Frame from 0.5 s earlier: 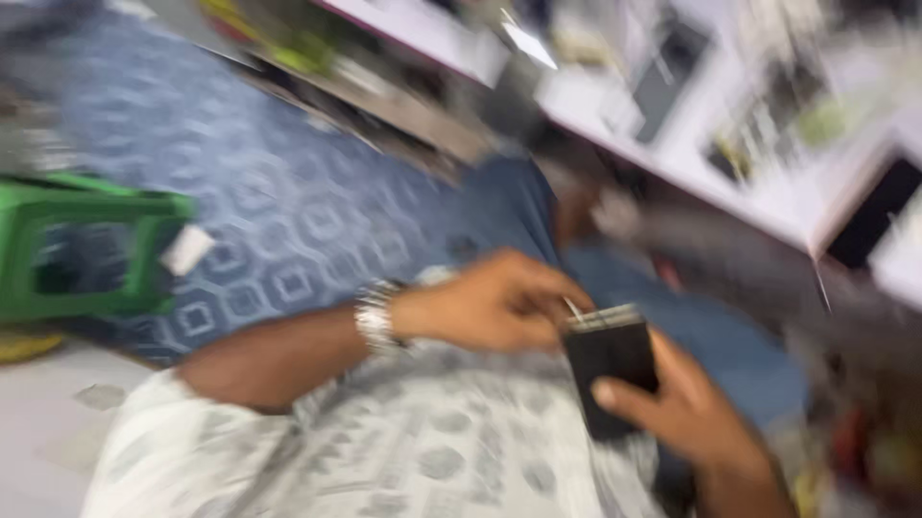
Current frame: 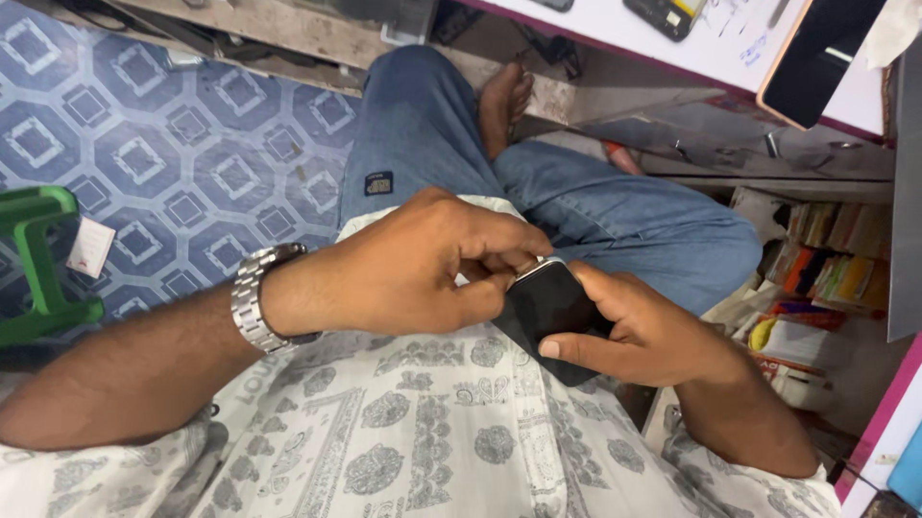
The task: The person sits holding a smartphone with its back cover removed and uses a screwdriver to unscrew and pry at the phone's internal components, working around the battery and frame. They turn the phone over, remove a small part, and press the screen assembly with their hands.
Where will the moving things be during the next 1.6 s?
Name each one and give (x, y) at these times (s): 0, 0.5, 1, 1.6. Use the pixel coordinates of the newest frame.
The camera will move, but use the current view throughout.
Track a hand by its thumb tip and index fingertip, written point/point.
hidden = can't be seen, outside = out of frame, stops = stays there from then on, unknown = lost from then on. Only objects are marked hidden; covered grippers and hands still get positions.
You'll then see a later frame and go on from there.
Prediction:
smartphone with back cover removed: (555, 319) (543, 325) (570, 289) (667, 249)
left hand: (496, 290)/(545, 258) (487, 291)/(538, 268) (502, 246)/(530, 212) (621, 359)/(644, 328)
right hand: (549, 350)/(534, 305) (545, 360)/(537, 329) (663, 212)/(547, 246) (785, 199)/(709, 105)

